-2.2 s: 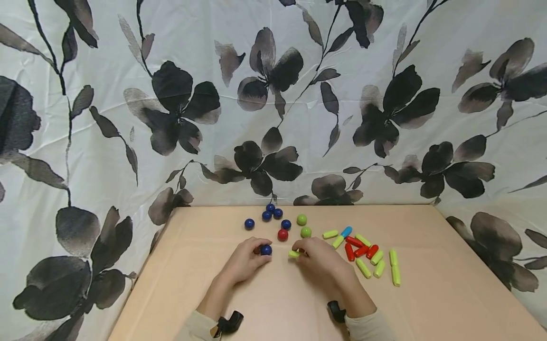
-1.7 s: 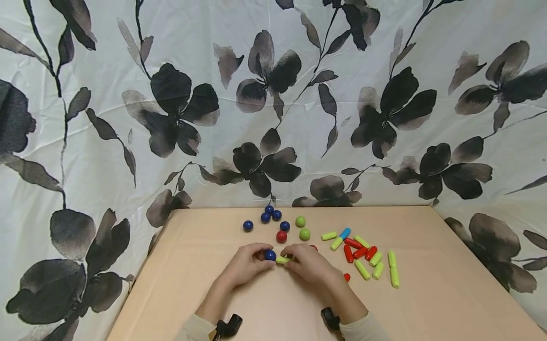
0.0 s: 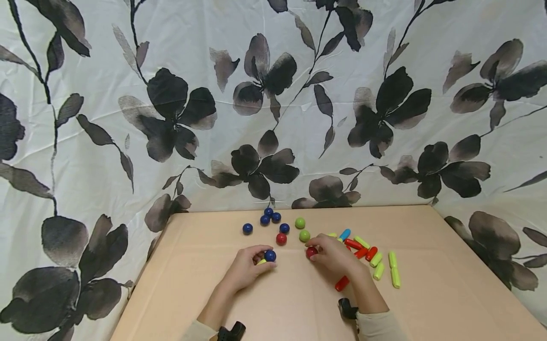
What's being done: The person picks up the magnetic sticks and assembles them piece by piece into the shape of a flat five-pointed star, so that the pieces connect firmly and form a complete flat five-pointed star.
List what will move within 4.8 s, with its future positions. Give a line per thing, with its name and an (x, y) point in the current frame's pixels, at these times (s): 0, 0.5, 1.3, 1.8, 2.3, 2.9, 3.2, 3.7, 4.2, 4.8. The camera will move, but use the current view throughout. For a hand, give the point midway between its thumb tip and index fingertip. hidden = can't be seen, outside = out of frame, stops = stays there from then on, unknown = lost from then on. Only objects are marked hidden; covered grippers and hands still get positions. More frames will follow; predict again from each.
dark blue magnetic ball: (270, 256) (267, 256) (263, 252) (264, 263) (262, 265) (261, 263) (261, 263) (260, 264) (258, 263) (257, 276)
lime green magnetic stick: (262, 261) (257, 262) (276, 262) (278, 264) (276, 265) (270, 262) stops
red magnetic ball: (311, 253) (309, 256) (301, 260) (294, 265) (291, 266) (283, 257) stops
red magnetic stick: (342, 283) (342, 283) (342, 283) (342, 283) (342, 283) (342, 283) (341, 284) (316, 253) (298, 256) (291, 258)
left hand: (273, 258) (270, 258) (268, 254) (270, 264) (276, 269) (275, 265) stops
right hand: (306, 254) (304, 258) (297, 264) (289, 269) (286, 269) (314, 267) (338, 288) (310, 258) (293, 258) (289, 261)

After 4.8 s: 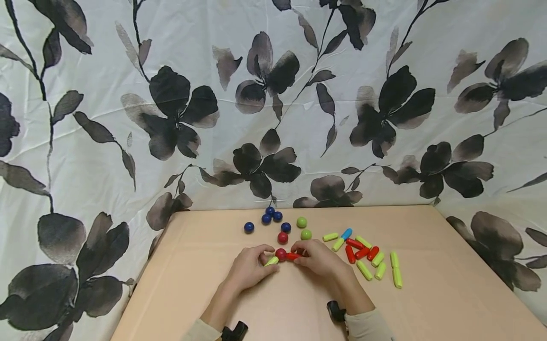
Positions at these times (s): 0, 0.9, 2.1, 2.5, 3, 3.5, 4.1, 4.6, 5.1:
dark blue magnetic ball: (258, 275) (255, 296) (255, 294) (255, 295) (256, 293) (263, 295) (261, 303) (273, 300) (270, 302)
lime green magnetic stick: (271, 262) (260, 281) (259, 280) (259, 280) (259, 279) (263, 279) (260, 288) stops
red magnetic ball: (281, 255) (264, 262) (261, 260) (262, 261) (261, 259) (261, 259) hidden hidden hidden
red magnetic stick: (292, 257) (279, 260) (275, 258) (275, 259) (275, 259) (277, 259) (273, 264) (267, 257) (269, 259)
green magnetic ball: (306, 235) (306, 235) (304, 246) (290, 257) (289, 256) (291, 255) (287, 259) (277, 250) (279, 252)
right hand: (290, 260) (284, 259) (298, 247) (284, 259) (284, 257) (285, 255) (284, 259) (320, 239) (325, 241)

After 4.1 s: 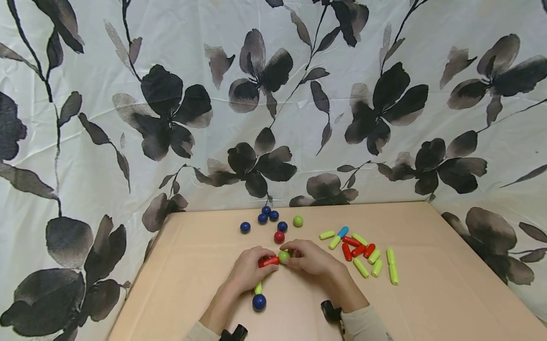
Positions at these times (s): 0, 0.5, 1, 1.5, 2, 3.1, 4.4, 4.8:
dark blue magnetic ball: (259, 302) (271, 298) (268, 300) (267, 301) (267, 302) (291, 307) stops
lime green magnetic stick: (258, 287) (262, 284) (260, 285) (260, 286) (260, 287) (274, 299) stops
red magnetic stick: (270, 262) (264, 256) (266, 258) (266, 259) (268, 260) (264, 280) stops
green magnetic ball: (285, 257) (274, 248) (276, 251) (277, 252) (279, 254) (271, 260) (266, 261) (266, 260)
lime green magnetic stick: (327, 234) (327, 234) (326, 234) (321, 245) (297, 250) (286, 259) (281, 258) (281, 258)
right hand: (281, 257) (317, 236) (322, 238) (317, 247) (293, 254) (286, 261) (326, 237) (289, 234)

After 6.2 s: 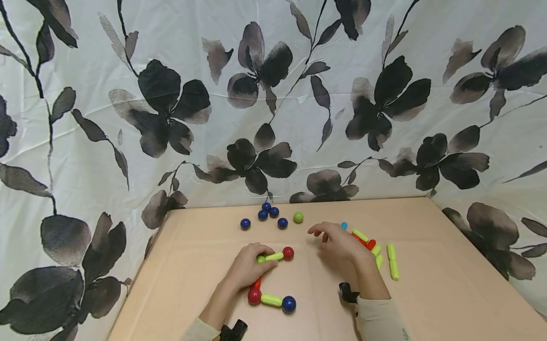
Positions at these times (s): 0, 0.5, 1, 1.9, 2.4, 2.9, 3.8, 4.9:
lime green magnetic stick: (272, 300) (271, 300) (271, 301) (272, 300) (271, 301) (271, 313) stops
red magnetic ball: (255, 296) (254, 297) (254, 296) (254, 297) (254, 298) (253, 316) stops
red magnetic stick: (257, 283) (257, 282) (258, 283) (257, 283) (256, 283) (250, 295) stops
lime green magnetic stick: (274, 257) (274, 257) (274, 256) (273, 256) (271, 255) (269, 257) (264, 261) (263, 262)
red magnetic ball: (288, 253) (288, 253) (288, 253) (286, 252) (284, 250) (273, 257) stops
lime green magnetic stick: (336, 241) (335, 241) (334, 232) (299, 252) (297, 254) (286, 260) (287, 259) (284, 265)
dark blue magnetic ball: (282, 223) (282, 223) (282, 223) (282, 223) (282, 223) (282, 223) (287, 232) (297, 273)
right hand: (314, 242) (334, 242) (330, 236) (296, 260) (294, 259) (283, 262) (285, 239) (293, 274)

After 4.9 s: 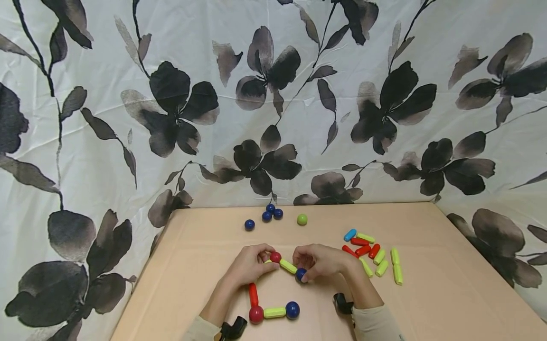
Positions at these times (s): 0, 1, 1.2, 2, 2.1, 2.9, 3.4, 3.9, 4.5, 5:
dark blue magnetic ball: (292, 310) (292, 310) (292, 310) (292, 310) (292, 310) (291, 311) (292, 308) (292, 309) (303, 294) (312, 288)
lime green magnetic stick: (274, 313) (274, 313) (274, 313) (274, 313) (274, 313) (273, 312) (273, 311) (273, 311) (290, 303) (305, 301)
red magnetic ball: (256, 314) (256, 314) (256, 314) (256, 314) (256, 314) (254, 314) (255, 313) (255, 313) (273, 314) (295, 317)
red magnetic stick: (254, 295) (254, 295) (254, 295) (254, 295) (254, 295) (252, 294) (252, 293) (252, 294) (263, 297) (279, 307)
green magnetic ball: hidden (252, 280) (252, 280) (252, 280) (252, 280) (252, 279) (252, 279) (253, 279) (255, 283) (264, 297)
lime green magnetic stick: (268, 262) hidden hidden hidden hidden hidden hidden hidden (263, 272) (267, 279)
dark blue magnetic ball: (301, 275) (301, 278) (301, 277) (301, 277) (301, 277) (305, 279) (303, 275) (301, 268) (298, 259) (297, 257)
red magnetic stick: (350, 251) (350, 251) (344, 253) (319, 263) (311, 276) (298, 294) (298, 292) (298, 293) (302, 276) (303, 270)
right hand: (297, 275) (301, 270) (335, 248) (317, 264) (310, 276) (296, 299) (295, 285) (297, 295) (298, 270) (295, 265)

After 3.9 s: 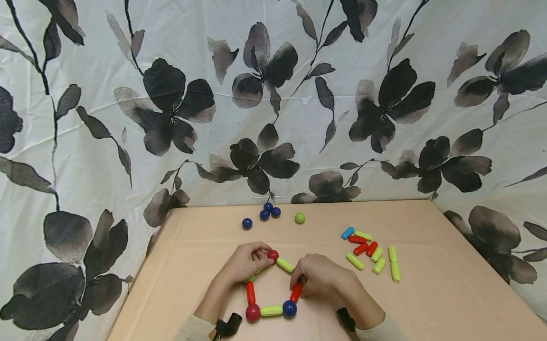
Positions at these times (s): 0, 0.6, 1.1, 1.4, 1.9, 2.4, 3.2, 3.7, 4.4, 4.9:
dark blue magnetic ball: (290, 309) (302, 293) (310, 287) (313, 274) stops
lime green magnetic stick: (271, 311) (288, 303) (303, 301) (311, 288) stops
red magnetic ball: (253, 313) (272, 313) (293, 317) (309, 307) stops
red magnetic stick: (250, 294) (261, 297) (278, 306) (292, 304) stops
green magnetic ball: (250, 278) (253, 283) (262, 297) (274, 301) stops
lime green magnetic stick: hidden (260, 272) (265, 279) (269, 283) stops
red magnetic ball: (273, 255) (269, 254) (266, 261) (265, 265) hidden hidden hidden hidden hidden hidden
lime green magnetic stick: (285, 265) (284, 257) (281, 259) (277, 259) stops
dark blue magnetic ball: (299, 267) (296, 258) (295, 256) (289, 251) stops
red magnetic stick: (297, 293) (300, 275) (302, 269) (299, 260) stops
lime green magnetic stick: (355, 261) (355, 261) (355, 261) (355, 261) (355, 261) (344, 256) (300, 245) stops
right hand: (295, 295) (296, 269) (293, 265) (300, 259) (345, 249) (340, 256) (300, 244) (300, 248) (334, 232) (343, 237)

